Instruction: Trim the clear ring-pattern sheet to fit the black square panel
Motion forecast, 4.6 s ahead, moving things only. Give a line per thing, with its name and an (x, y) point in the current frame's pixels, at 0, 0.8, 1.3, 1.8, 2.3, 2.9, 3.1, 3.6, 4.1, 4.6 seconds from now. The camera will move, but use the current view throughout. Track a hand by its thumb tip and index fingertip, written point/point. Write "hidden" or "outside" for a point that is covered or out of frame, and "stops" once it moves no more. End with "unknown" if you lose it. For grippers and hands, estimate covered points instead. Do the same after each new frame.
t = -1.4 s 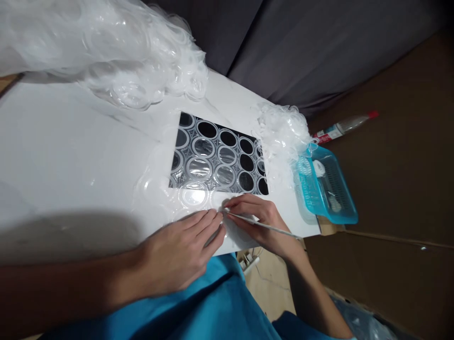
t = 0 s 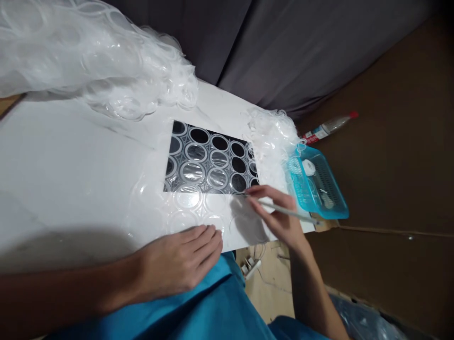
slim white craft knife: (282, 209) (256, 264) (287, 215) (280, 210) (225, 208) (220, 244) (217, 244) (301, 164) (226, 246) (224, 244)
left hand: (208, 260)/(223, 243) (201, 284)/(216, 261) (200, 287)/(218, 258) (203, 278)/(220, 251) (200, 263)/(218, 235) (197, 268)/(214, 241) (199, 270)/(215, 240) (197, 266)/(216, 237) (197, 288)/(213, 267) (218, 301)/(228, 280)
right hand: (250, 199)/(249, 201) (221, 250)/(217, 251) (259, 191)/(256, 193) (246, 198)/(245, 200) (193, 209)/(194, 210) (194, 219)/(186, 224) (195, 214)/(187, 218) (280, 150)/(279, 152) (188, 251)/(187, 252) (192, 244)/(197, 252)

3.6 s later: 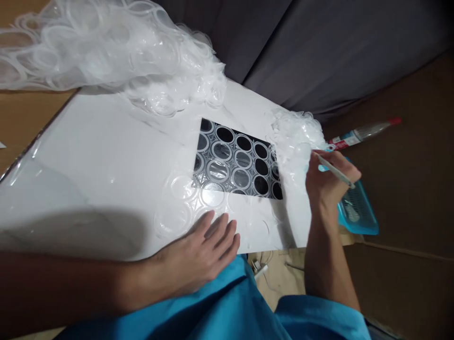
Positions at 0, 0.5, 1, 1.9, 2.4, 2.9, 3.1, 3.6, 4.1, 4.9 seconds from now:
slim white craft knife: (334, 170) (255, 247) (251, 245) (254, 246) (254, 248) (244, 252) (265, 204) (325, 174) (221, 233) (214, 225)
left hand: (220, 262)/(239, 236) (218, 283)/(234, 266) (241, 299)/(251, 281) (201, 273)/(221, 249) (202, 275)/(220, 249) (204, 277)/(223, 251) (205, 274)/(222, 250) (195, 260)/(208, 241) (167, 267)/(184, 243) (169, 267)/(184, 243)
right hand: (310, 154)/(308, 156) (217, 247)/(216, 248) (220, 241)/(225, 249) (223, 251)/(225, 252) (224, 255)/(226, 255) (227, 228)/(216, 231) (261, 188)/(247, 186) (310, 167)/(305, 168) (187, 247)/(188, 245) (195, 206)/(187, 210)

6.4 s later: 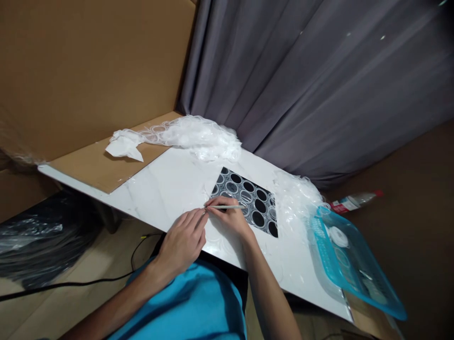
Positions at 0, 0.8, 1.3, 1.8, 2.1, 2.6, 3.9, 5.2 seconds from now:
slim white craft knife: (226, 207) (220, 220) (227, 208) (219, 210) (216, 224) (287, 190) (267, 217) (263, 221)
left hand: (203, 228)/(212, 214) (203, 229)/(210, 214) (202, 229)/(210, 214) (202, 229)/(210, 214) (201, 228)/(209, 213) (201, 230)/(210, 215) (244, 234)/(251, 222) (243, 233)/(248, 223)
right hand: (208, 207)/(207, 210) (206, 212)/(202, 214) (208, 209)/(209, 211) (206, 209)/(204, 210) (204, 212)/(201, 213) (273, 178)/(268, 178) (251, 216)/(249, 217) (248, 216)/(246, 217)

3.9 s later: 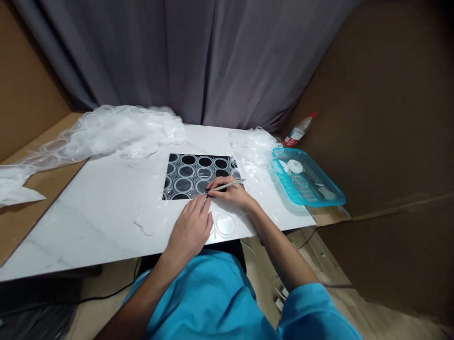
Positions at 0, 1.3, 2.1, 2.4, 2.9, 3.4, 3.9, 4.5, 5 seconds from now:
slim white craft knife: (226, 185) (223, 190) (233, 168) (263, 157) (205, 179) (203, 182) (203, 185) (210, 166) (242, 158)
clear film disc: (183, 185) (183, 185) (183, 185) (183, 185) (183, 185) (183, 185) (183, 185) (193, 164) hidden
left hand: (210, 212)/(213, 197) (209, 211)/(212, 199) (210, 210)/(212, 199) (207, 209)/(209, 195) (187, 210)/(190, 195) (188, 211)/(189, 195) (188, 211)/(190, 196) (186, 210)/(190, 196) (167, 208)/(169, 192)
right hand: (210, 192)/(210, 194) (208, 194)/(207, 195) (220, 163)/(216, 164) (257, 155)/(256, 157) (186, 187)/(188, 188) (184, 191)/(187, 193) (185, 191)/(187, 194) (200, 160)/(196, 162) (235, 161)/(236, 163)

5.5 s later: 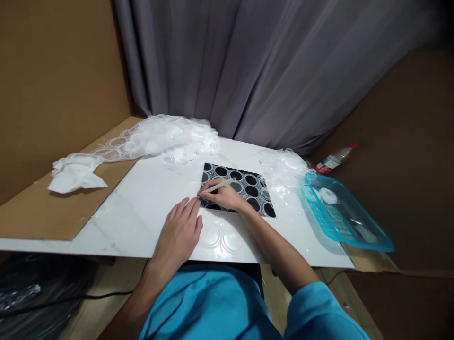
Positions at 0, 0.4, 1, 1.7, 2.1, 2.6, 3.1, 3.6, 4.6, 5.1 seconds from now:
slim white craft knife: (216, 187) (215, 189) (208, 210) (214, 192) (208, 208) (245, 157) (307, 185) (293, 201) (257, 187) (253, 207)
left hand: (200, 215)/(203, 201) (201, 215)/(204, 201) (200, 215)/(204, 203) (200, 214)/(204, 203) (200, 214)/(204, 203) (199, 215)/(202, 204) (253, 215)/(258, 210) (253, 210)/(263, 206) (233, 211)/(240, 199) (233, 207)/(240, 196)
right hand: (201, 193)/(201, 196) (201, 195)/(201, 198) (200, 207)/(200, 207) (199, 196)/(200, 200) (201, 205)/(200, 204) (238, 152)/(234, 153) (292, 176)/(291, 180) (273, 198)/(273, 200) (241, 189)/(242, 190) (239, 195)/(235, 197)

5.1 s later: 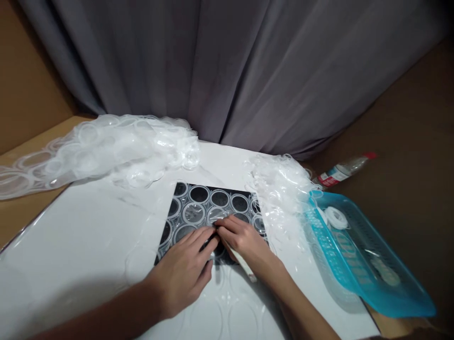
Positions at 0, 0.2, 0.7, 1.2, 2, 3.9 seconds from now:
slim white craft knife: (239, 257) (240, 241) (245, 234) (240, 261) (284, 197) hidden
left hand: (211, 258)/(222, 238) (209, 255)/(221, 238) (207, 258)/(219, 240) (207, 256)/(220, 239) (183, 251)/(199, 239) (184, 255)/(193, 233)
right hand: (220, 235)/(215, 239) (220, 231)/(215, 236) (220, 230)/(220, 236) (221, 234)/(212, 236) (268, 195)/(267, 196) unknown

